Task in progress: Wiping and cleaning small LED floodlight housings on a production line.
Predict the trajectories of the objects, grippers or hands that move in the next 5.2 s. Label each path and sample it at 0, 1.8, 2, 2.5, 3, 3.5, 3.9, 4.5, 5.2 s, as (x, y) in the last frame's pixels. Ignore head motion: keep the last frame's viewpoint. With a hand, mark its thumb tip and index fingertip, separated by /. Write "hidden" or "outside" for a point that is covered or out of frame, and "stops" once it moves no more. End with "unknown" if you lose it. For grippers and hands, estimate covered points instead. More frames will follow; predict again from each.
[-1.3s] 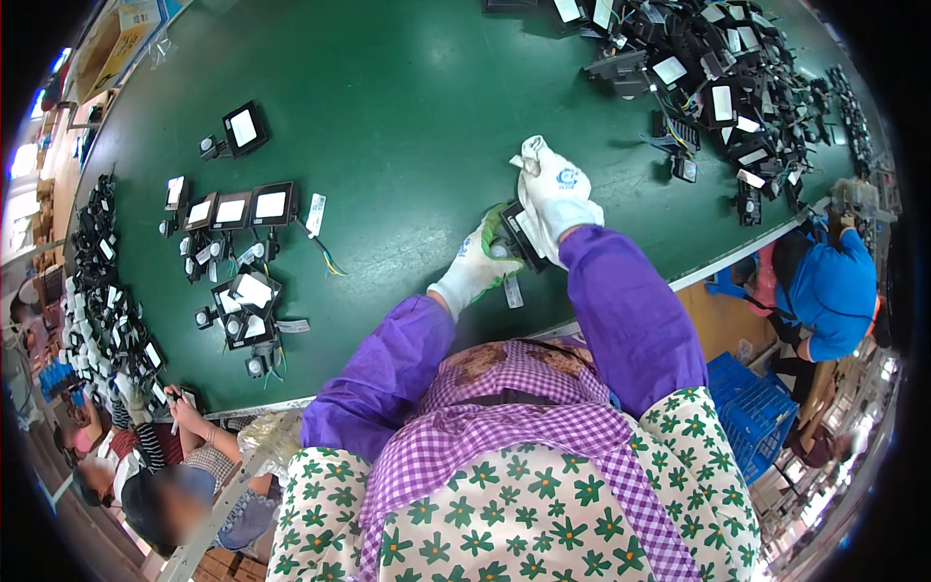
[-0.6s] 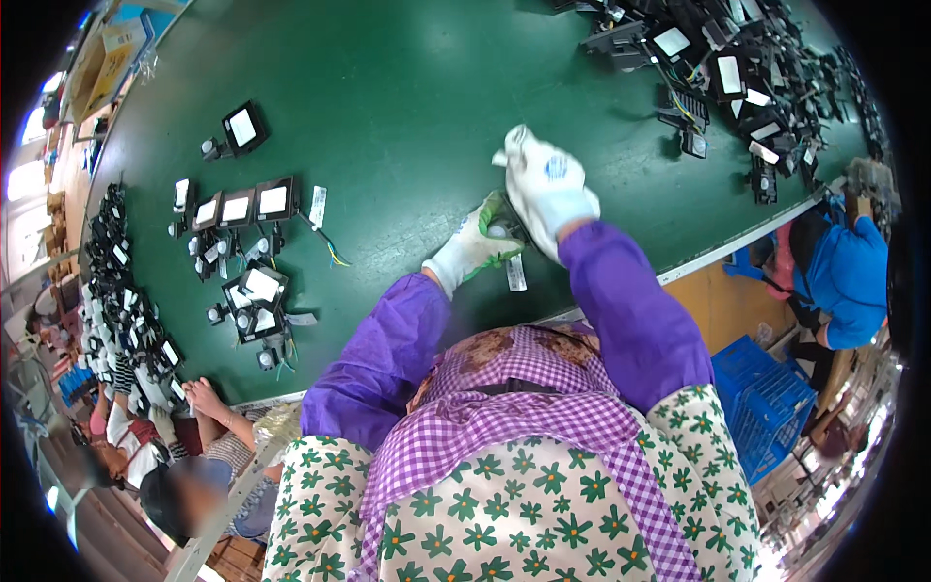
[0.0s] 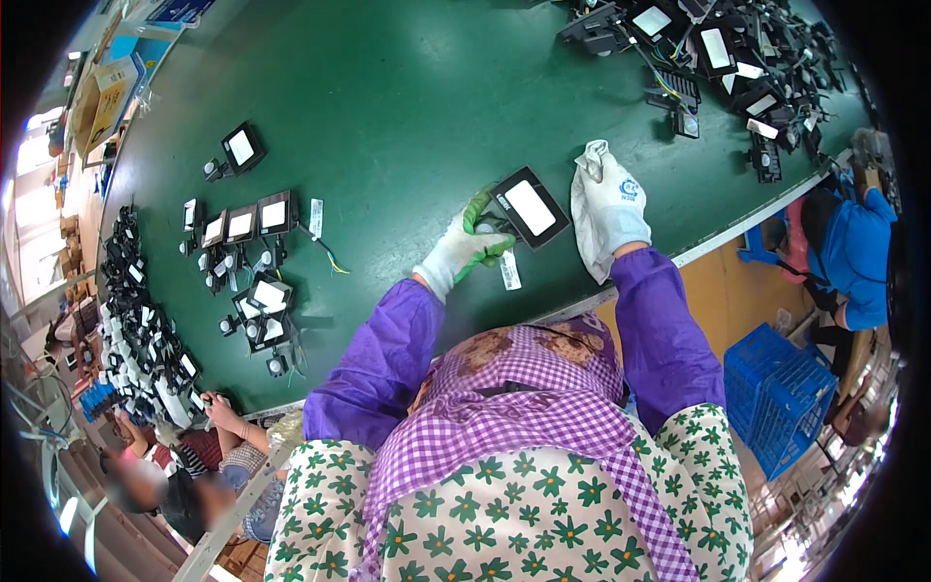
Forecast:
white wiping cloth: (588, 215) (559, 263) (594, 234) (601, 238) (607, 236) (594, 162) (592, 221) (546, 172) (596, 232)
black sensor floodlight: (527, 208) (526, 199) (498, 197) (509, 203) (548, 214) (567, 211) (559, 233) (557, 240) (297, 275)
left hand: (509, 241)/(499, 193) (531, 238)/(502, 192) (514, 235)/(495, 210) (509, 242)/(487, 179) (555, 251)/(528, 187) (568, 248)/(536, 184) (564, 274)/(539, 207) (559, 269)/(535, 206) (613, 45)/(573, 38)
right hand: (587, 168)/(597, 162) (558, 220)/(565, 216) (596, 187)/(605, 186) (606, 188)/(615, 189) (610, 188)/(619, 191) (584, 157)/(596, 159) (581, 213)/(595, 207) (538, 158)/(547, 160) (604, 193)/(609, 196)

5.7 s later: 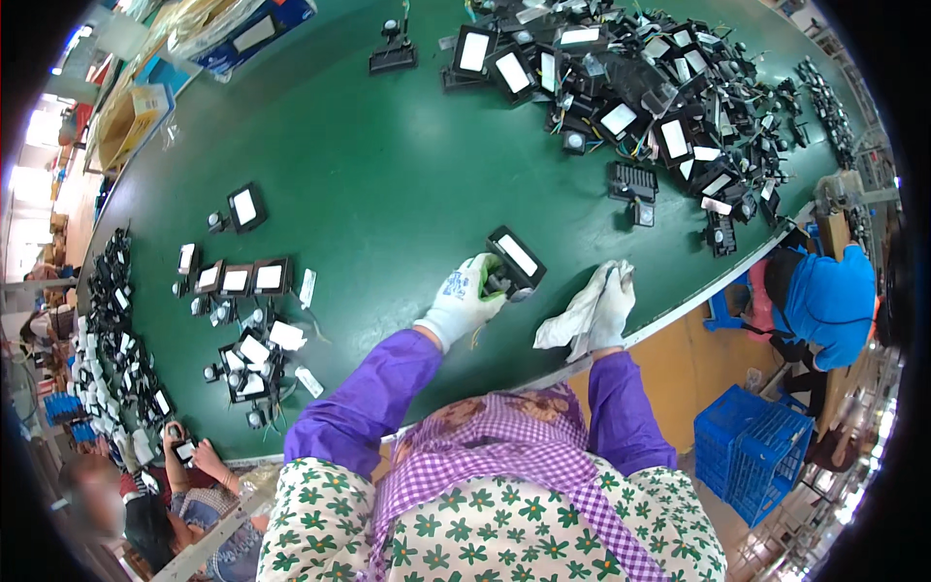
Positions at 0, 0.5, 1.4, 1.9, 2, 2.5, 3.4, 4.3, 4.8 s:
white wiping cloth: (576, 313) (525, 315) (518, 304) (490, 264) (491, 259) (496, 287) (518, 288) (569, 317) (544, 284)
black sensor floodlight: (515, 258) (505, 300) (500, 308) (494, 309) (496, 308) (495, 309) (501, 300) (312, 313) (312, 313)
black sensor floodlight: (577, 131) (577, 131) (577, 131) (577, 131) (577, 131) (577, 131) (577, 131) (567, 127) (513, 257)
left hand: (499, 290)/(490, 262) (466, 315)/(470, 290) (489, 330)/(484, 311) (493, 330)/(489, 305) (496, 330)/(489, 309) (503, 335)/(494, 307) (499, 331)/(491, 304) (574, 179)/(576, 140) (516, 313)/(513, 292)
right hand: (613, 271)/(615, 261) (521, 277)/(531, 268) (518, 255)/(513, 263) (490, 261)/(492, 247) (490, 261)/(493, 243) (497, 281)/(501, 270) (522, 274)/(529, 272) (583, 287)/(589, 287) (552, 248)/(557, 239)

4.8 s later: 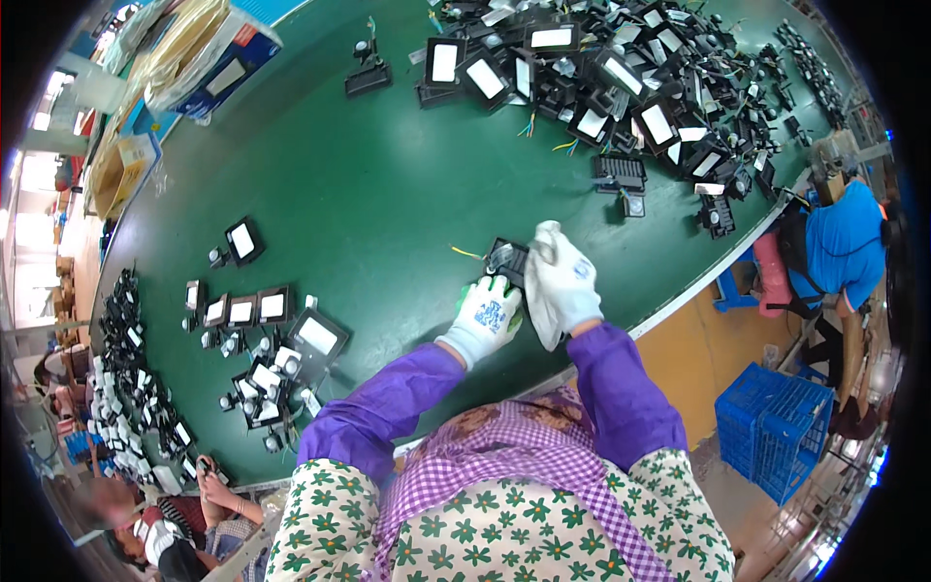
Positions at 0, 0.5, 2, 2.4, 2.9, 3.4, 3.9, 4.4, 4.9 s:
white wiping cloth: (541, 287) (541, 292) (496, 325) (497, 327) (471, 271) (534, 329) (531, 336) (501, 313) (495, 296)
black sensor floodlight: (508, 263) (505, 276) (481, 290) (481, 292) (477, 313) (496, 300) (495, 298) (474, 308) (479, 312)
left hand: (516, 318)/(511, 297) (499, 348)/(509, 321) (494, 336)/(485, 297) (495, 337)/(484, 297) (497, 338)/(488, 299) (498, 336)/(485, 292) stops
right hand: (546, 250)/(551, 240) (547, 246)/(553, 240) (488, 316)/(477, 287) (483, 303)/(482, 284) (469, 258)/(472, 253) (530, 301)/(538, 295) (526, 297)/(534, 292) (491, 290)/(499, 281) (488, 264)/(490, 261)

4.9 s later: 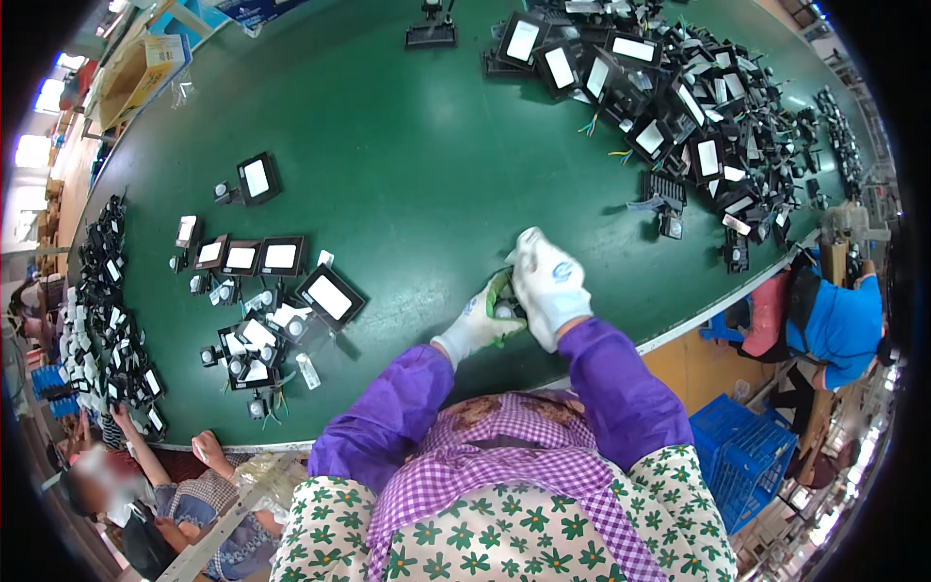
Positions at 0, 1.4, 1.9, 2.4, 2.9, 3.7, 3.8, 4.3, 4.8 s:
white wiping cloth: (528, 284) (683, 203) (680, 117) (669, 203) (678, 258) (559, 396) (543, 403) (540, 393) (532, 394)
black sensor floodlight: (514, 297) hidden hidden (278, 326) stops
black sensor floodlight: (521, 39) (521, 39) (529, 96) (530, 276) (492, 336) (492, 336) (492, 336) (428, 334) (428, 307)
bunch of black floodlights: (618, 76) (618, 76) (617, 102) (613, 211) (598, 245) stops
left hand: (522, 325)/(512, 275) (551, 1)/(554, 1) (601, 76)/(591, 67) (588, 224)/(580, 195) (423, 252)/(407, 223) (395, 251)/(388, 240) (478, 281)/(466, 276) (420, 287)/(410, 264) (445, 300)/(442, 281)
right hand: (529, 250)/(527, 247) (701, 183)/(697, 178) (670, 79)/(668, 80) (648, 155)/(644, 152) (703, 194)/(701, 184) (546, 362)/(552, 356) (528, 380)/(537, 377) (528, 362)/(538, 355) (520, 370)/(529, 366)

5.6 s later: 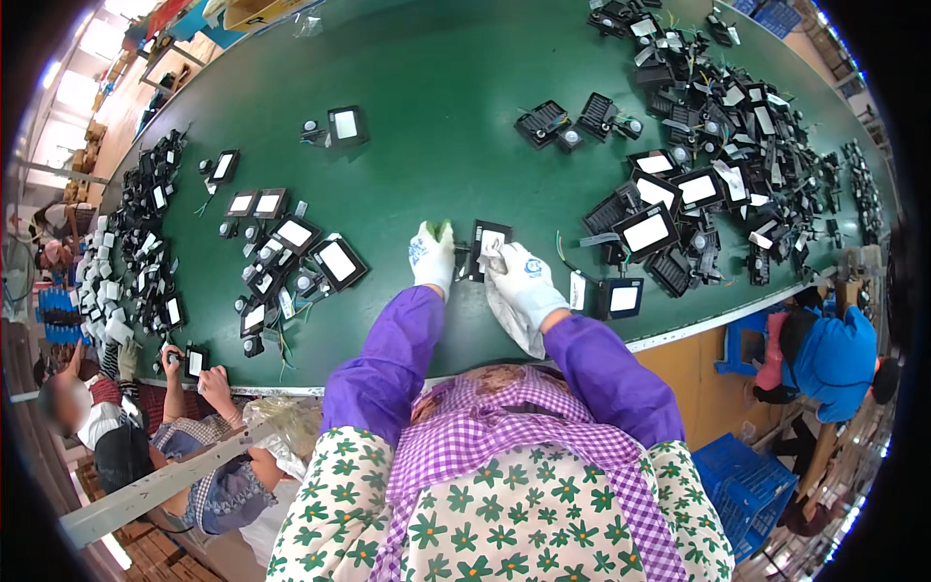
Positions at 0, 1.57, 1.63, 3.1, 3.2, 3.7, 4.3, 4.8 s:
white wiping cloth: (505, 301) (535, 261) (539, 296) (468, 241) (466, 267) (499, 247) (514, 238) (508, 298)
black sensor floodlight: (490, 247) (495, 266) (498, 267) (486, 283) (486, 282) (498, 274) (509, 274) (500, 267)
left hand: (448, 226)/(441, 234) (473, 293)/(468, 268) (478, 294)/(479, 260) (498, 310)/(483, 267) (497, 311)/(480, 267) (503, 306)/(482, 258) stops
right hand: (494, 264)/(502, 255) (539, 262)/(545, 246) (535, 286)/(545, 269) (470, 238)/(472, 238) (465, 244)/(471, 242) (493, 223)/(497, 222) (508, 203)/(514, 204) (498, 273)/(505, 262)

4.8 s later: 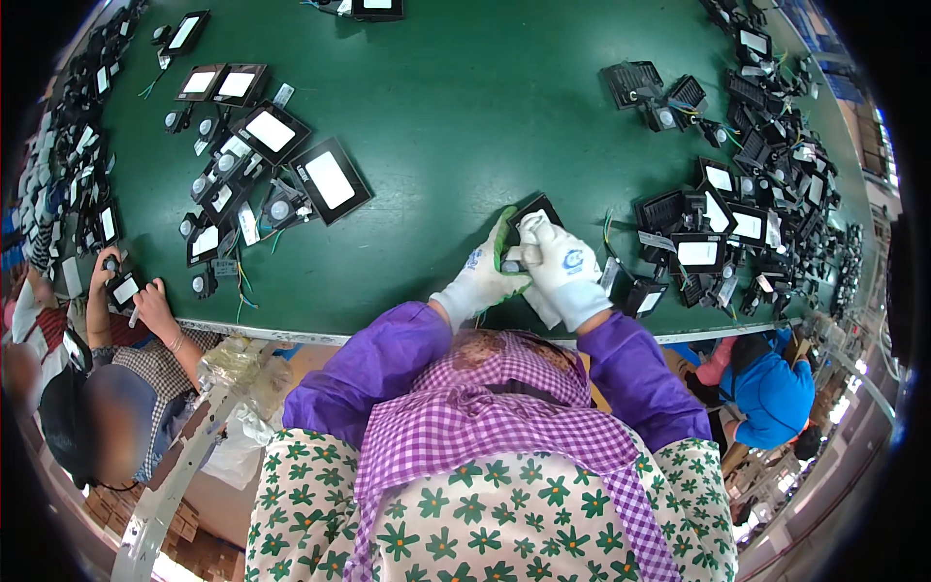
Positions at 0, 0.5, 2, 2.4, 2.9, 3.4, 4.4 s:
white wiping cloth: (537, 269) (545, 221) (607, 205) (607, 205) (607, 205) (594, 201) (512, 205)
black sensor floodlight: (532, 227) (526, 235) (520, 227) (520, 227) (521, 229) (533, 221) (506, 239)
right hand: (530, 234)/(537, 220) (546, 175)/(548, 174) (521, 218)/(529, 209) (522, 215)/(528, 210) (521, 215)/(530, 205) (595, 176)/(612, 164) (504, 175)/(507, 166)

